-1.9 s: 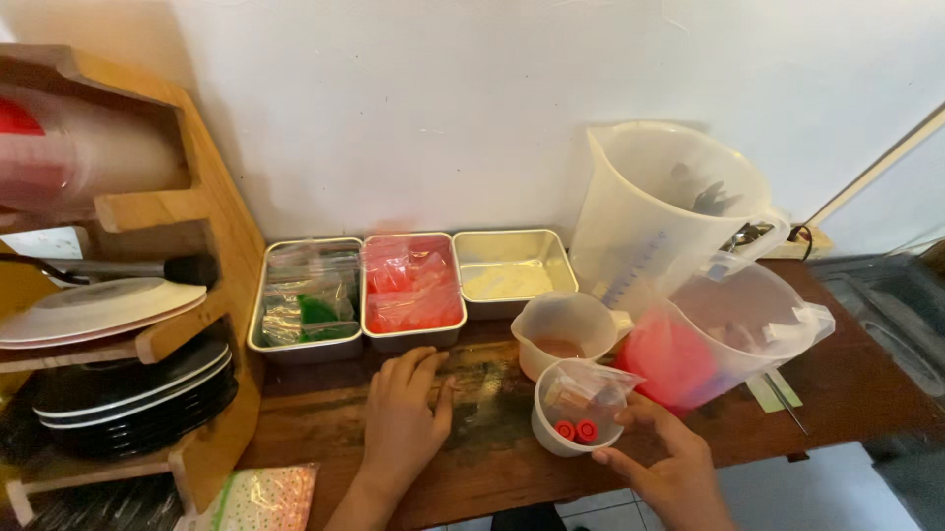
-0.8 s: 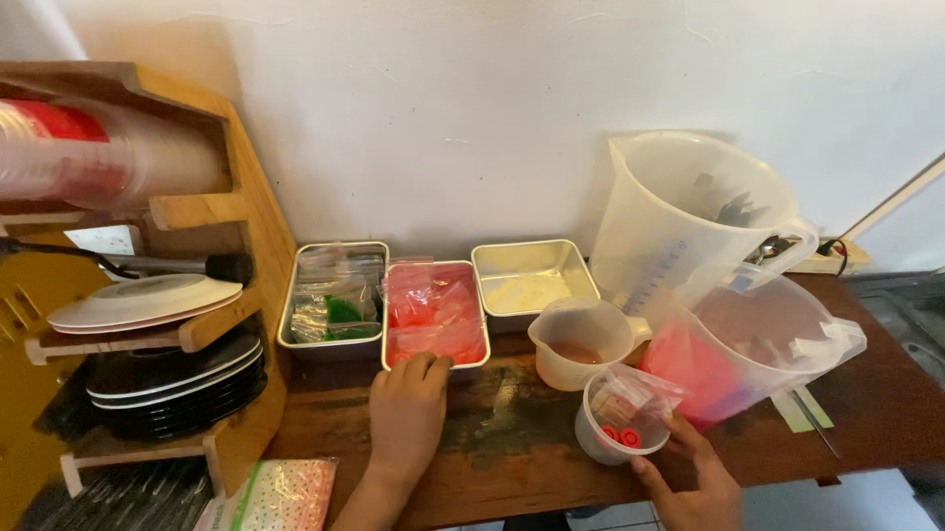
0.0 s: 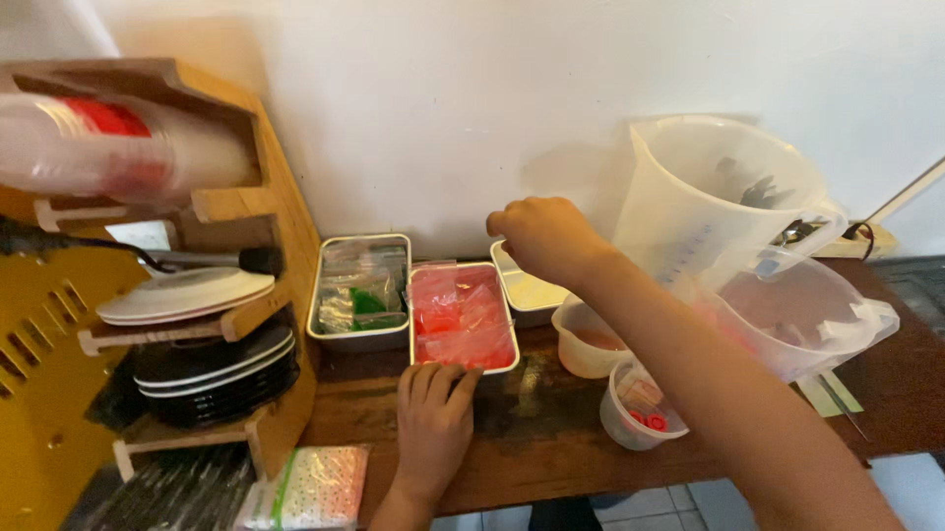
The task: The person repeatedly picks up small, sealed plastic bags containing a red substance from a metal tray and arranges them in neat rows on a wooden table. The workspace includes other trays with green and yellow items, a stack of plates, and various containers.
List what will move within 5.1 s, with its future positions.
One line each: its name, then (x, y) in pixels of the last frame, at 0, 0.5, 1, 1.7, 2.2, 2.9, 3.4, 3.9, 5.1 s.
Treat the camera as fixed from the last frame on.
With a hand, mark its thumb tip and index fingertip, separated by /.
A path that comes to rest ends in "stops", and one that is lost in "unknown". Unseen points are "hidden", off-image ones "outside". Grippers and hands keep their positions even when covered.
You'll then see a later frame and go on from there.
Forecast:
metal tray of red bags: (462, 319) (459, 321) (464, 331) (472, 343) (471, 330) (465, 321) (459, 313) stops
empty metal tray: (537, 286) (554, 277) (554, 273) (559, 266) stops
small zip bag of red liquid: hidden hidden hidden hidden (493, 376) (479, 440) (468, 438) stops
small zip bag of red liquid: hidden hidden hidden hidden hidden hidden hidden (474, 329) (529, 422)
left hand: (466, 385)/(479, 370) (460, 388)/(475, 371) (469, 393)/(480, 384) (480, 407)/(472, 395) (468, 390)/(465, 388) (452, 381)/(452, 369) (448, 373)/(448, 360) (440, 377)/(449, 357) (449, 382)/(449, 358)
right hand: (510, 246)/(501, 238) (532, 240)/(521, 245) (530, 237)/(524, 243) (526, 352)/(517, 365) (532, 331)/(525, 341) (496, 411)/(502, 414) (516, 321)/(509, 332) (524, 327)/(522, 334) (514, 390)/(539, 394)

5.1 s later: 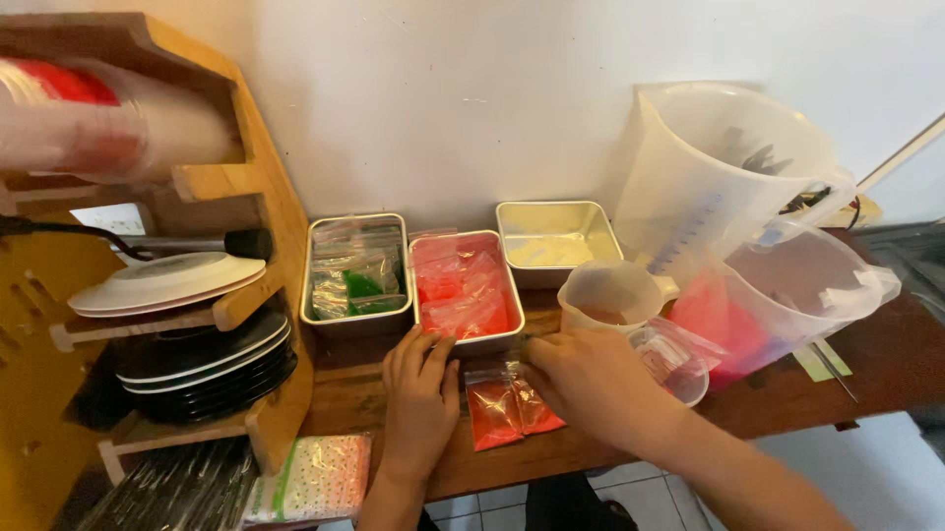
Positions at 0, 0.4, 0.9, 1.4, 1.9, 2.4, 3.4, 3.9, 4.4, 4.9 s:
small zip bag of red liquid: hidden hidden hidden (452, 451) (452, 416) (454, 408) stops
small zip bag of red liquid: hidden hidden hidden hidden hidden hidden (532, 357) (583, 404) (572, 390) (570, 389)
left hand: (452, 363)/(452, 338) (435, 359)/(434, 340) (418, 374)/(425, 339) (370, 357)/(394, 343) (426, 359)/(422, 345) (423, 361)/(419, 347) (430, 365)/(424, 344) (440, 366)/(435, 345) (440, 365)/(432, 342) (440, 350)/(439, 342)
right hand: (522, 368)/(548, 372) (504, 300)/(494, 305) (500, 300)/(499, 309) (463, 419)/(461, 409) (448, 388)/(460, 379) (460, 326)/(453, 306) (544, 320)/(562, 331) (602, 377)/(596, 386) (583, 366)/(583, 376) (586, 395)/(580, 380)

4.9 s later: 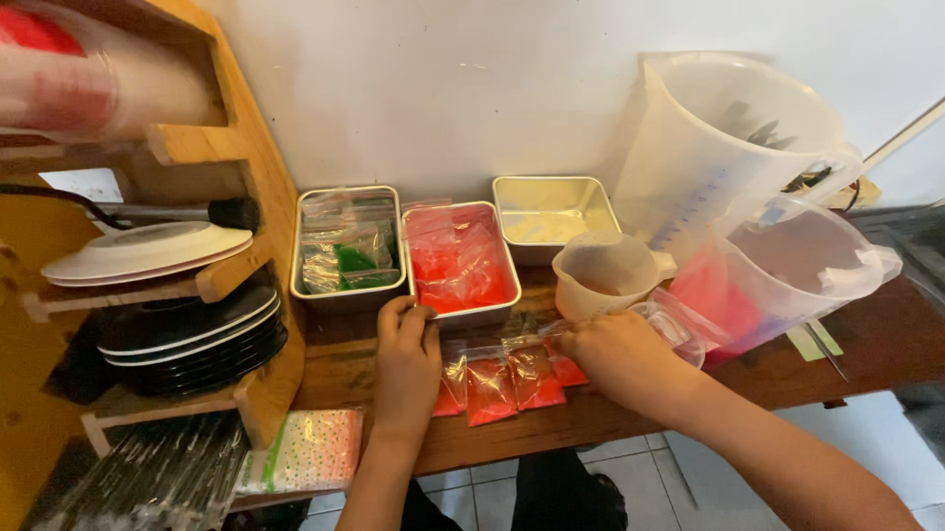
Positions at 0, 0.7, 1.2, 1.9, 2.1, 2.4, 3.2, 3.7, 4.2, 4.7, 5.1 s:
small zip bag of red liquid: (489, 386) (489, 386) (489, 386) (489, 386) (489, 386) (489, 386) (488, 375) (489, 406) (478, 415) stops
small zip bag of red liquid: (534, 373) (534, 373) (534, 373) (534, 373) (534, 373) (534, 373) (534, 373) (534, 373) (545, 383) (540, 363) (551, 358)
small zip bag of red liquid: (449, 383) (443, 376) (436, 393) (435, 419) stops
small zip bag of red liquid: (561, 347) (497, 340) (483, 348) (429, 363) (432, 354) stops
small zip bag of red liquid: hidden hidden hidden hidden hidden (426, 224) (478, 319) (483, 368) (480, 353) stops
left hand: (434, 325)/(433, 317) (462, 386)/(447, 363) (457, 453)/(439, 423) (457, 478)/(438, 446) (446, 458)/(434, 417) (433, 407)/(421, 362) (519, 444)/(515, 402) (527, 478)/(516, 429) (572, 461)/(555, 400) (569, 454)/(552, 396) (601, 433)/(583, 368)
right hand: (581, 370)/(576, 355) (523, 328)/(501, 328) (497, 345)/(494, 340) (441, 339)/(439, 341) (419, 321)/(429, 314) (431, 215)/(426, 194) (494, 291)/(483, 286) (495, 348)/(485, 347) (497, 328)/(504, 327) (620, 357)/(639, 334) (649, 378)/(652, 363)

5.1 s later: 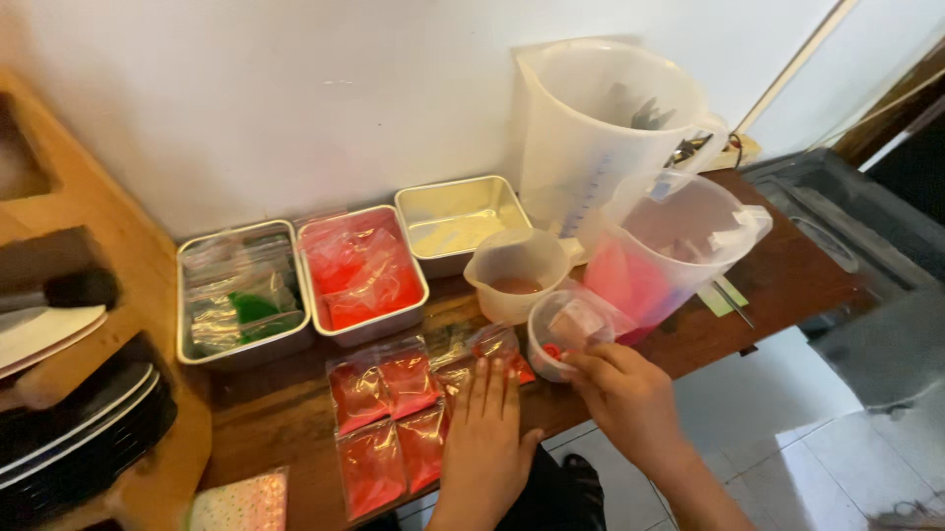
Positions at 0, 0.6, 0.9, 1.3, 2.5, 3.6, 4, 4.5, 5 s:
clear plastic tub with red-capped items: (570, 335) (775, 329) (757, 311) (742, 311) (723, 320) stops
small zip bag of red liquid: (458, 383) (471, 373) (463, 378) (473, 386) (467, 396) (478, 418) (482, 419) stops
small zip bag of red liquid: (501, 354) (501, 354) (501, 354) (501, 354) (527, 411) (525, 407) stops
left hand: (541, 433)/(512, 373) (533, 443)/(499, 383) (529, 453)/(495, 397) (557, 453)/(529, 386) (525, 477)/(496, 416) (492, 453)/(490, 461) (504, 461)/(481, 434) (331, 419)/(337, 384) (336, 422)/(348, 386)
right hand: (571, 373)/(572, 357) (728, 375)/(734, 357) (726, 347)/(733, 333) (729, 347)/(750, 328) (535, 388)/(538, 390) (524, 377)/(530, 381) (524, 372)/(525, 360) (512, 329)/(490, 282) (526, 298)/(486, 246)

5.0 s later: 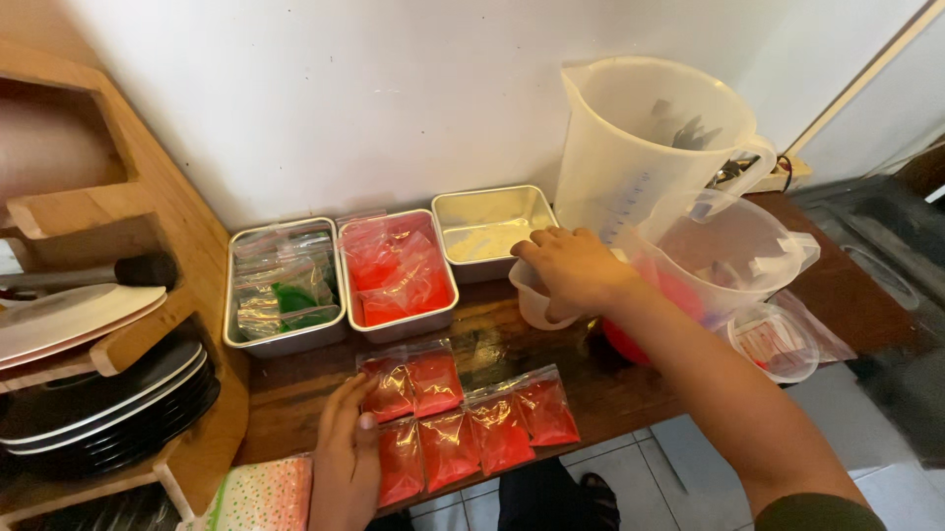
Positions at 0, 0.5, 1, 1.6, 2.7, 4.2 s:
small plastic measuring cup: (552, 292) (564, 289) (567, 277) stops
small zip bag of red liquid: hidden hidden hidden (383, 288) (482, 374) (474, 366)
left hand: (365, 415)/(377, 381) (366, 411)/(375, 381) (367, 402)/(374, 379) (362, 399)/(370, 381) (362, 403)/(374, 382) (395, 408)/(396, 391)
right hand: (555, 310)/(519, 256) (547, 315)/(512, 230) (388, 249)/(378, 238) (384, 258)/(376, 263) (481, 352)/(467, 342) (415, 249)/(418, 249)

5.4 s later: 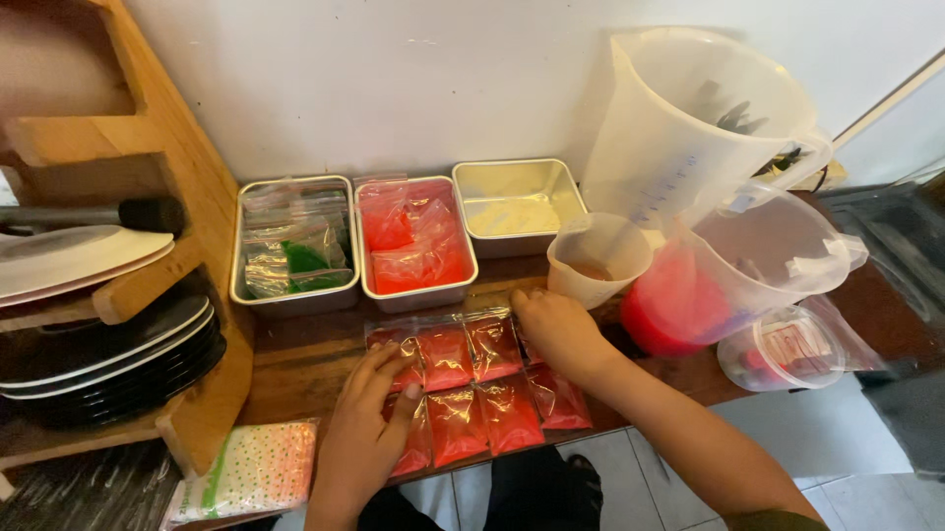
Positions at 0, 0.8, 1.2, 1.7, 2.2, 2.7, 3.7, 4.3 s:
small zip bag of red liquid: (532, 344) (514, 351) (514, 351) (514, 351) (514, 351) (514, 351) (514, 351) hidden
small zip bag of red liquid: hidden hidden (436, 253) (430, 291) (399, 434) stops
small zip bag of red liquid: hidden hidden hidden hidden hidden hidden (400, 271) (449, 390)
left hand: (416, 386)/(413, 359) (403, 383)/(405, 361) (393, 377)/(400, 361) (341, 377)/(379, 349) (326, 377)/(374, 354) (369, 372)/(383, 347) stops
right hand: (537, 321)/(525, 313) (505, 319)/(476, 296) (440, 233)/(431, 236) (463, 281)/(452, 278) (396, 412)/(389, 409) (388, 360)/(404, 349) (413, 265)/(406, 264) (464, 378)/(457, 375)

